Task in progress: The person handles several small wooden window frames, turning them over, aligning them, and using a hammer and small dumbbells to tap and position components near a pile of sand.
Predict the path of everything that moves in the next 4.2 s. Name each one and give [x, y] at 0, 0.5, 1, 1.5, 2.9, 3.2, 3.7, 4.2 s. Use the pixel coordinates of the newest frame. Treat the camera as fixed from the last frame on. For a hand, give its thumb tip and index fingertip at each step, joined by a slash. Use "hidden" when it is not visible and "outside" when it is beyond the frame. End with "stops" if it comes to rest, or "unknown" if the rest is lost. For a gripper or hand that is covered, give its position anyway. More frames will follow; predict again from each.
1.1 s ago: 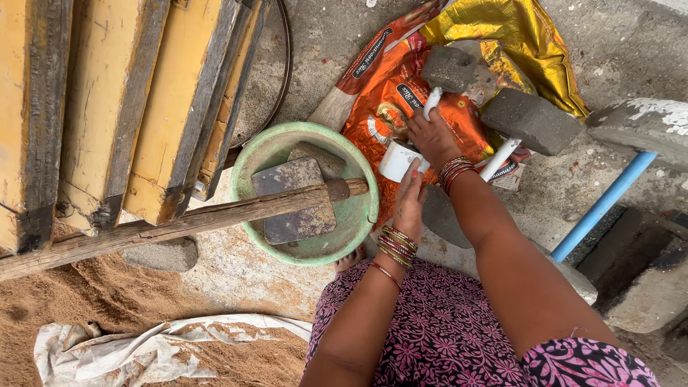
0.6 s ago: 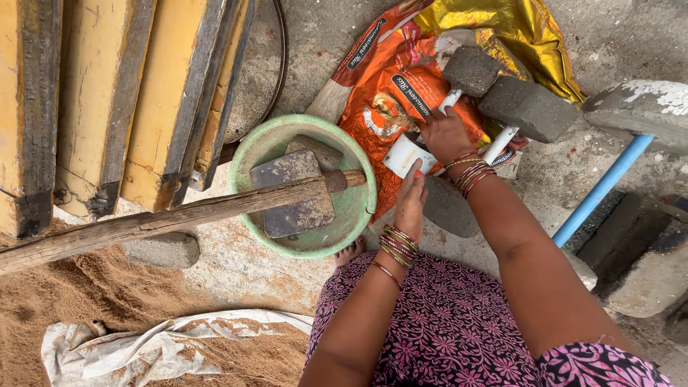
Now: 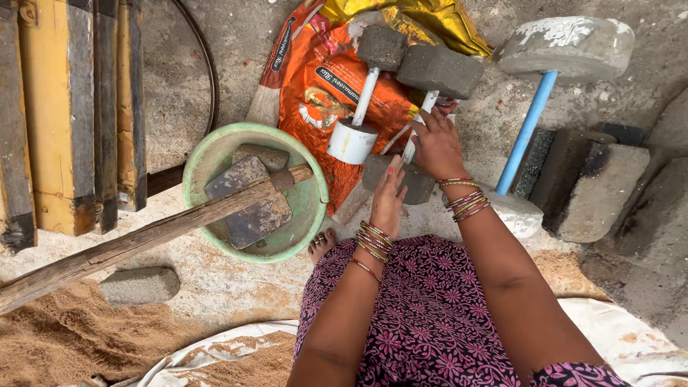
large concrete dumbbell with blue handle: [527, 131] [531, 148] [526, 144] [525, 150] [569, 107] stops
left hand: [390, 170]/[398, 159] [440, 182]/[446, 171] [462, 187]/[471, 176] [446, 192]/[455, 181] [412, 149]/[431, 127] [650, 84]/[650, 29] unknown
right hand: [415, 142]/[410, 125] [512, 153]/[521, 155] [505, 156]/[513, 160] [503, 164]/[518, 168] [509, 121]/[547, 107] [624, 119]/[645, 89] unknown

